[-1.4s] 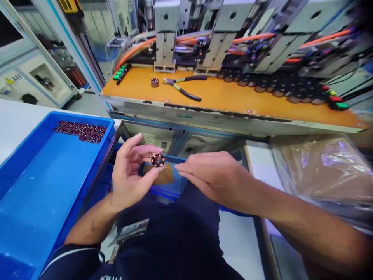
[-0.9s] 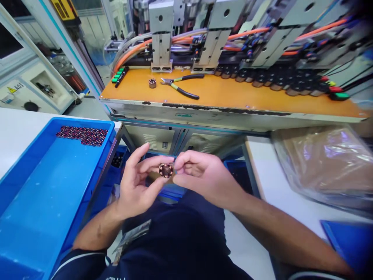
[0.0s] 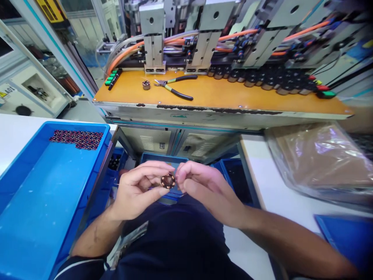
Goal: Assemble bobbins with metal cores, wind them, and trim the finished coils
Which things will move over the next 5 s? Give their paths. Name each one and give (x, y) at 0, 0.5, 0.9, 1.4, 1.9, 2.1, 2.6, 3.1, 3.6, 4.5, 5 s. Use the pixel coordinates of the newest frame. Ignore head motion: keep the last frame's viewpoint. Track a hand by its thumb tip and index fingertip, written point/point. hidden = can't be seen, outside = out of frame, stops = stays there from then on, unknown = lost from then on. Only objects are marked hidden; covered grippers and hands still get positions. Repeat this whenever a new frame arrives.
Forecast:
small copper-wound stator coil: (168, 181) (169, 186) (172, 193) (167, 190) (168, 196) (167, 198) (165, 202) (163, 203) (163, 204) (172, 186) (172, 199)
left hand: (168, 191)/(171, 177) (173, 199)/(173, 179) (173, 206)/(178, 187) (170, 203)/(171, 182) (171, 212)/(173, 189) (168, 217)/(170, 186) (170, 228)/(172, 195) (170, 229)/(170, 196) (168, 230)/(172, 199) (173, 209)/(168, 189) (172, 207)/(175, 193)
right hand: (178, 183)/(181, 190) (184, 183)/(192, 192) (181, 183)/(182, 179) (172, 178)/(180, 184) (177, 189)/(182, 200) (176, 192)/(182, 203) (176, 199)/(181, 210) (184, 215)/(188, 218) (179, 206)/(176, 210) (187, 186)/(183, 192) (182, 201)/(179, 203)

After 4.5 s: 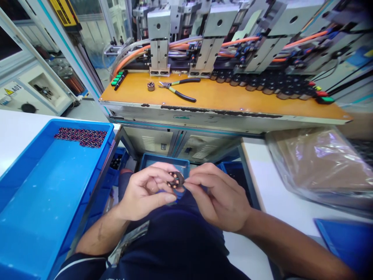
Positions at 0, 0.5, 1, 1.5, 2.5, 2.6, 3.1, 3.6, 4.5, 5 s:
small copper-wound stator coil: (175, 180) (175, 193) (167, 192) (164, 184) (169, 175) (168, 177) (177, 176) (169, 178) (177, 168) (173, 169)
left hand: (176, 202)/(172, 182) (176, 200)/(178, 188) (155, 199)/(163, 178) (162, 213)/(150, 192) (170, 193)/(163, 178) (167, 201)/(151, 185) (174, 182)/(178, 174) (172, 188)/(161, 170) (149, 153)/(151, 151) (177, 179)/(179, 161)
right hand: (189, 181)/(186, 185) (185, 194)/(182, 196) (179, 193)/(179, 195) (179, 179)/(178, 181) (185, 179)/(181, 181) (187, 174)/(183, 177) (189, 177)/(187, 182) (184, 173)/(181, 179) (175, 172)/(177, 165) (178, 180)/(180, 173)

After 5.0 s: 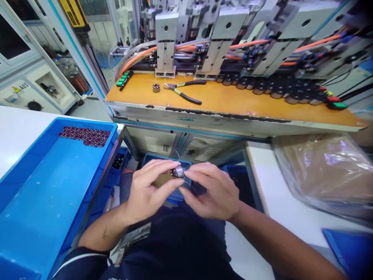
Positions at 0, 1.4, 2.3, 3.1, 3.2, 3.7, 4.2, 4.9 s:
small copper-wound stator coil: (177, 172) (163, 171) (152, 160) (156, 164) (156, 164) (156, 165) (158, 169) (157, 171)
wire cutters with black and green handles: (183, 90) (183, 90) (208, 189) (184, 193) (184, 193) (184, 189) (190, 196) (186, 195)
left hand: (181, 182)/(184, 164) (162, 181)/(168, 175) (153, 169)/(155, 161) (157, 174)/(159, 166) (157, 174)/(159, 166) (157, 175)/(160, 167) (158, 180)/(143, 170) (155, 182)/(143, 173)
right hand: (182, 183)/(184, 176) (183, 102)/(186, 92) (203, 200)/(192, 178) (187, 212)/(176, 180) (186, 211)/(173, 181) (185, 207)/(171, 180) (198, 220)/(186, 182) (191, 219)/(180, 182)

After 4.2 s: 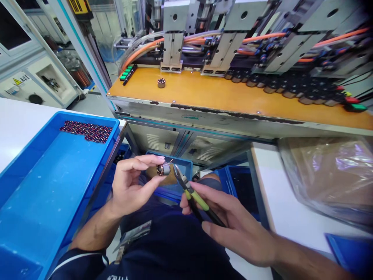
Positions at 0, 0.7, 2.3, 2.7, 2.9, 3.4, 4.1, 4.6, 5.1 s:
small copper-wound stator coil: (163, 169) (162, 171) (72, 152) (79, 143) (76, 140) hidden hidden hidden hidden
small copper-wound stator coil: (161, 82) (161, 82) (161, 82) (161, 82) (161, 82) (161, 82) (157, 71) (172, 155) (182, 167)
wire cutters with black and green handles: (195, 198) (191, 197) (197, 92) (194, 89) (193, 89) (197, 83) (208, 85) stops
left hand: (162, 180)/(147, 170) (159, 182)/(147, 173) (73, 146)/(75, 146) (81, 138)/(79, 138) (83, 137)/(81, 136) (143, 88)/(137, 72) (174, 75)/(153, 54) (177, 167)/(166, 127) (182, 181)/(176, 146)
right hand: (203, 223)/(193, 184) (196, 223)/(186, 184) (195, 96)/(199, 91) (194, 95)/(196, 91) (193, 95)/(196, 90) (197, 80)/(201, 74) (211, 57)/(216, 50) (202, 170)/(194, 166) (197, 181)/(199, 172)

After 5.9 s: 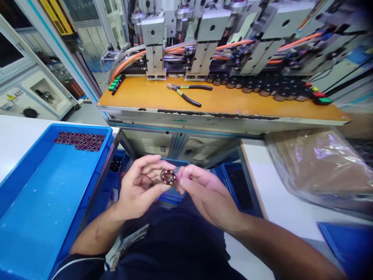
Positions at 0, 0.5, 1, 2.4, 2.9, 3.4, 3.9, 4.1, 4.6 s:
small copper-wound stator coil: (168, 177) (171, 185) (169, 188) (165, 198) (164, 203) (160, 203) (164, 196) (168, 193) (167, 191)
left hand: (169, 188)/(164, 161) (174, 200)/(176, 177) (170, 201)/(172, 181) (166, 218)/(169, 189) (167, 229)/(170, 194) (158, 227)/(165, 199) (168, 219)/(169, 191) (168, 216)/(167, 175) (164, 223)/(146, 203)
right hand: (180, 177)/(184, 186) (181, 177)/(189, 190) (184, 193)/(196, 202) (175, 198)/(178, 208) (171, 205)/(176, 216) (174, 206)/(167, 203) (174, 196)/(171, 198) (179, 193)/(176, 199) (179, 188)/(175, 193)

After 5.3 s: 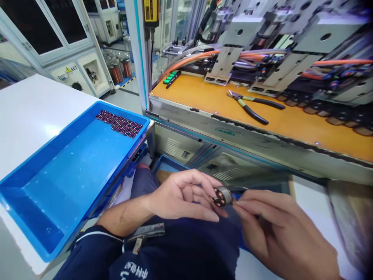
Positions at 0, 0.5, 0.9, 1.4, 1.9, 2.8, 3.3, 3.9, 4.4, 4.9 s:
small copper-wound stator coil: (221, 197) (222, 209) (234, 203) (232, 192) (242, 205) (232, 189) (232, 191) (232, 189) (230, 190) (226, 192)
left hand: (216, 226)/(209, 198) (220, 220)/(220, 206) (215, 218)/(205, 186) (230, 217)/(217, 192) (235, 203)/(241, 198) (233, 208)/(234, 188) (231, 206)/(230, 186) (241, 210)/(245, 182) (228, 202)/(242, 186) (221, 200)/(238, 192)
right hand: (235, 204)/(232, 205) (239, 213)/(237, 219) (253, 202)/(248, 204) (257, 197)/(255, 200) (265, 210)/(265, 216) (255, 198)/(254, 210) (231, 199)/(220, 191) (233, 198)/(236, 193) (245, 199)/(247, 203) (275, 210)/(261, 207)

